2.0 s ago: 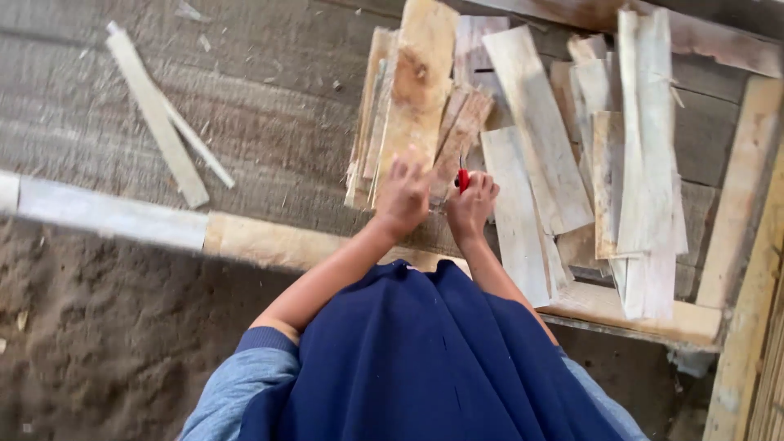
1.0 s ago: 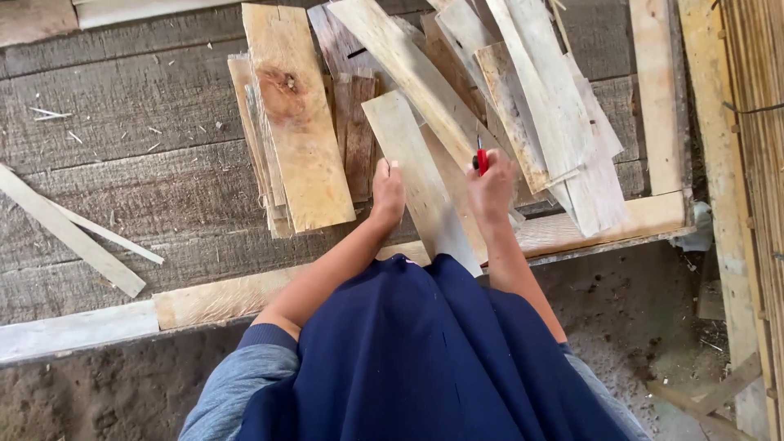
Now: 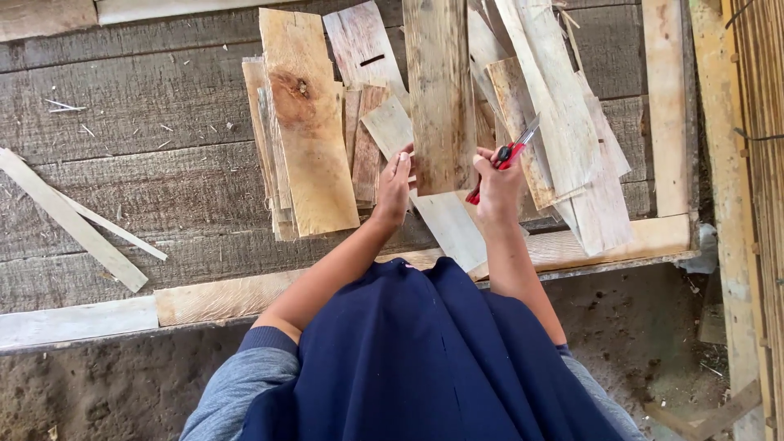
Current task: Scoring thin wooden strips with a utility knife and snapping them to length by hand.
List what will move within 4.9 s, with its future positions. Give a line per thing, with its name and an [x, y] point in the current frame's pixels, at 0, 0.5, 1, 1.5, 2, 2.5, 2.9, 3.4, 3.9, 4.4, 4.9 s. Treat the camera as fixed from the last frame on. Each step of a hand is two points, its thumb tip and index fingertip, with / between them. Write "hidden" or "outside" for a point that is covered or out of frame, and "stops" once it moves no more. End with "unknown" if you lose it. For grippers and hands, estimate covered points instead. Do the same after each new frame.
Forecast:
red utility knife: [505, 157] [489, 169] [494, 172] [546, 174] [576, 172] [488, 176] [467, 157] [474, 130] [564, 100] [487, 141] [444, 168]
whitish-grey veneer sheet: [429, 196] [429, 196] [419, 183] [396, 124] stops
long mottled veneer sheet: [439, 86] [416, 97] [426, 136] [432, 133] [432, 133] [423, 119] [422, 127] [416, 116] stops
bunch of long pale veneer strips: [551, 98] [551, 98] [551, 98] [547, 94] [587, 81] [557, 81] stops
short brown veneer piece: [483, 116] [483, 116] [483, 116] [483, 116] [483, 116] [483, 116] [483, 116] [465, 87] [525, 57] [437, 112] [392, 147]
left hand: [404, 154]/[412, 142] [408, 171]/[403, 155] [451, 209]/[444, 197] [500, 201]/[507, 184] [501, 171]/[507, 160] [457, 182]/[468, 171] [455, 181]/[454, 150] [441, 185]/[440, 151] [438, 177]/[434, 150] [429, 151]/[405, 130] [371, 138]/[393, 131]
right hand: [477, 161]/[493, 164] [462, 176]/[473, 177] [488, 175]/[498, 180] [518, 179]/[553, 177] [563, 170]/[576, 175] [488, 186]/[495, 174] [470, 169]/[471, 162] [466, 145]/[477, 135] [533, 94]/[550, 105] [456, 141]/[474, 151] [416, 174]/[431, 178]

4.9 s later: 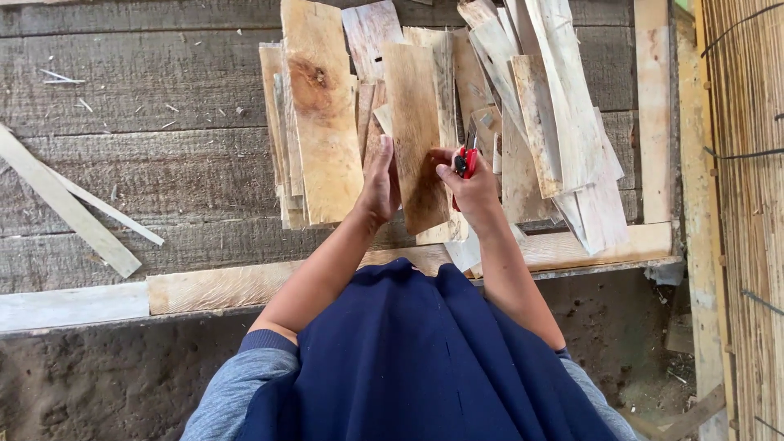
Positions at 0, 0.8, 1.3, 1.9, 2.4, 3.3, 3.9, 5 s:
red utility knife: [464, 162] [236, 161] [124, 234] [138, 200] [197, 193] [187, 201] [192, 211] [213, 186]
short brown veneer piece: [415, 138] [195, 144] [150, 140] [150, 140] [150, 140] [96, 164] [81, 158] [81, 158]
straight narrow wooden guide strip: [66, 201] [66, 201] [17, 192] outside [152, 117] [164, 133] [179, 142] [184, 152]
thin pointed wooden strip: [98, 203] [98, 203] [53, 177] [98, 134] [266, 119] stops
left hand: [403, 125]/[414, 125] [112, 183]/[100, 166] [63, 207]/[33, 198] [7, 190]/[7, 193] [142, 155]/[166, 157] [161, 171]/[152, 135] [187, 176]/[180, 139] [189, 181]/[178, 138]
right hand: [436, 167]/[451, 171] [203, 162]/[223, 165] [106, 240]/[131, 234] [127, 209]/[132, 208] [176, 207]/[198, 197] [188, 205]/[197, 203] [195, 216]/[204, 207] [203, 194]/[214, 191]

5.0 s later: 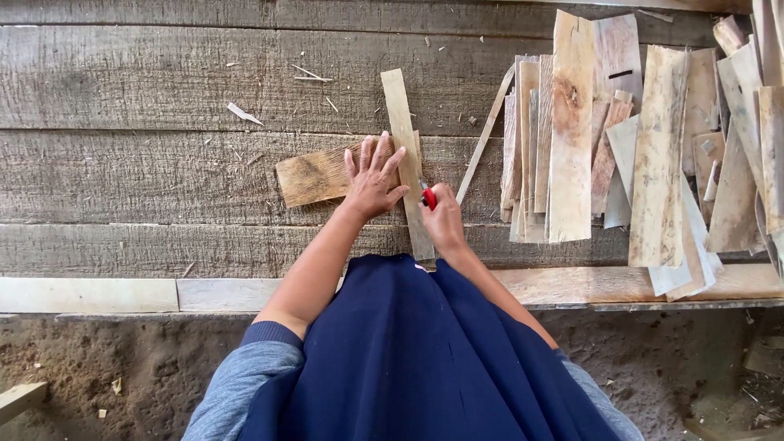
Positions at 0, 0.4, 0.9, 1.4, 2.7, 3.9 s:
red utility knife: [429, 198] [417, 208] [460, 174] [427, 163] [437, 153] [421, 159]
right hand: [418, 205]/[429, 203] [421, 212]/[420, 210] [442, 178]/[453, 177] [411, 172]/[427, 172] [424, 167]/[436, 157] [411, 173]/[426, 166]

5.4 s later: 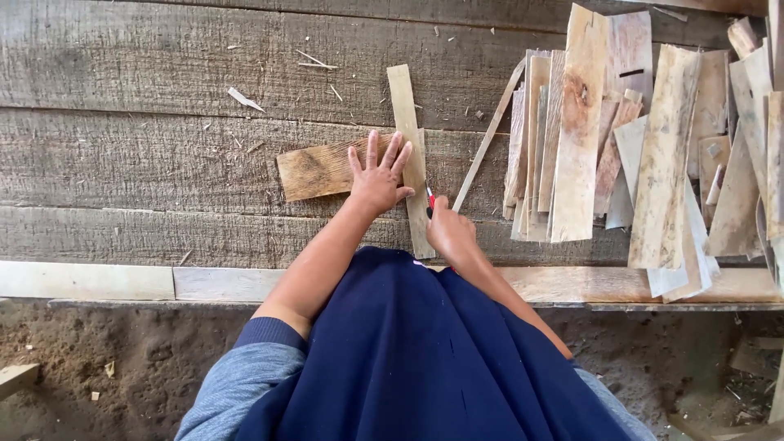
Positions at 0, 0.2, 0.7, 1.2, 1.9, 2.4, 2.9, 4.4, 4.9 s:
red utility knife: [431, 203] [439, 196] [422, 150] [422, 152] [438, 191] [421, 151] [428, 194] [429, 190] [451, 174]
short brown veneer piece: [350, 165] [350, 165] [350, 165] [350, 165] [350, 165] [350, 165] [350, 165] [350, 165] [323, 160]
left hand: [413, 192]/[408, 146] [412, 194]/[407, 146] [409, 195]/[407, 148] [410, 195]/[407, 150] [411, 194]/[407, 147] [408, 194]/[407, 148] [410, 192]/[407, 147] [405, 196]/[408, 146] [368, 184]/[378, 135]
right hand: [431, 221]/[439, 214] [435, 208]/[444, 200] [414, 169]/[425, 153] [419, 175]/[428, 161] [433, 208]/[446, 198] [416, 170]/[426, 158] [428, 212]/[434, 202] [413, 208]/[428, 198] [435, 182]/[448, 171]

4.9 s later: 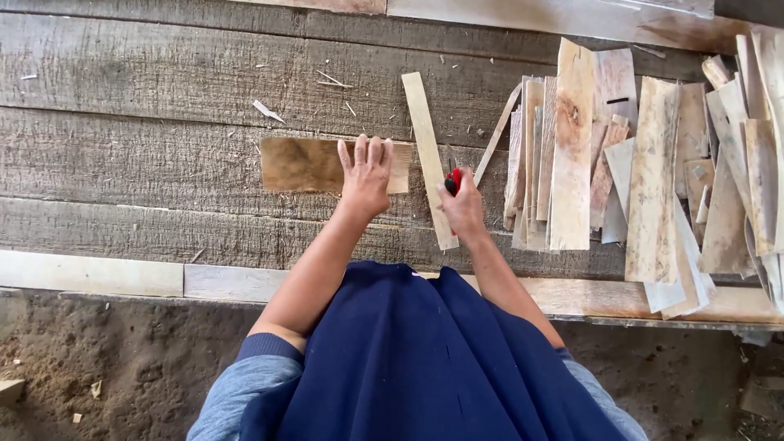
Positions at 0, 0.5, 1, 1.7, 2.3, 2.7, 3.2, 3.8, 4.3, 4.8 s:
red utility knife: [453, 181] [432, 206] [453, 191] [447, 202] [454, 192] [453, 192] [422, 216] [430, 206] [422, 213] [453, 190]
short brown veneer piece: [334, 165] [389, 127] [413, 137] [367, 173] [363, 178] [344, 175] [361, 182] stops
straight narrow wooden guide strip: [430, 160] [430, 160] [430, 160] [430, 160] [448, 138] [447, 136] [411, 163] stops
left hand: [375, 189]/[386, 143] [402, 154]/[391, 140] [393, 180]/[393, 159] [346, 162]/[350, 156] [390, 205]/[377, 151] [354, 192]/[375, 149] [400, 187]/[406, 160] [414, 205]/[408, 161] stops
right hand: [438, 188]/[450, 179] [419, 193]/[421, 193] [429, 192]/[439, 175] [433, 215]/[452, 196] [437, 200]/[455, 188] [438, 199]/[454, 187] [412, 220]/[428, 196] [418, 216]/[430, 200] [411, 221]/[425, 197] [440, 198]/[452, 187]

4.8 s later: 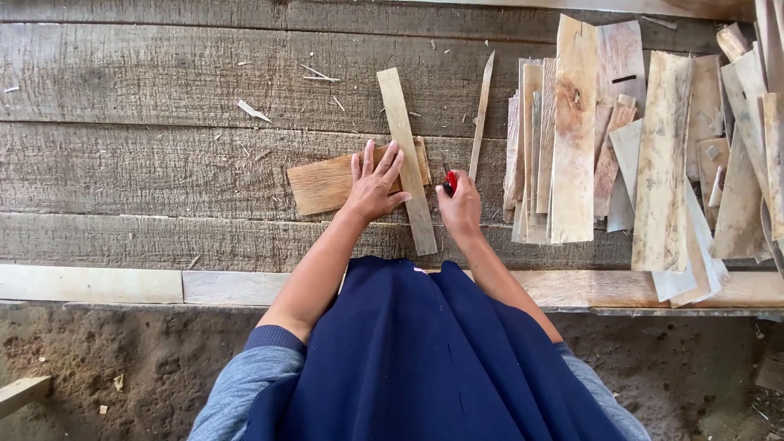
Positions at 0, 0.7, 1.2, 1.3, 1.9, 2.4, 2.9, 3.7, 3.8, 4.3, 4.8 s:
red utility knife: [450, 183] [443, 163] [448, 178] [447, 178] [430, 179] [431, 182] [428, 165] [417, 160] [416, 162] [418, 167] [427, 201]
right hand: [436, 192]/[449, 180] [426, 175]/[441, 169] [435, 184]/[448, 179] [436, 183]/[447, 178] [417, 194]/[431, 184] [416, 197]/[428, 187] [417, 178]/[429, 168] [407, 182]/[421, 172] [407, 183]/[421, 174] [408, 186]/[423, 176] [422, 216]/[433, 209]

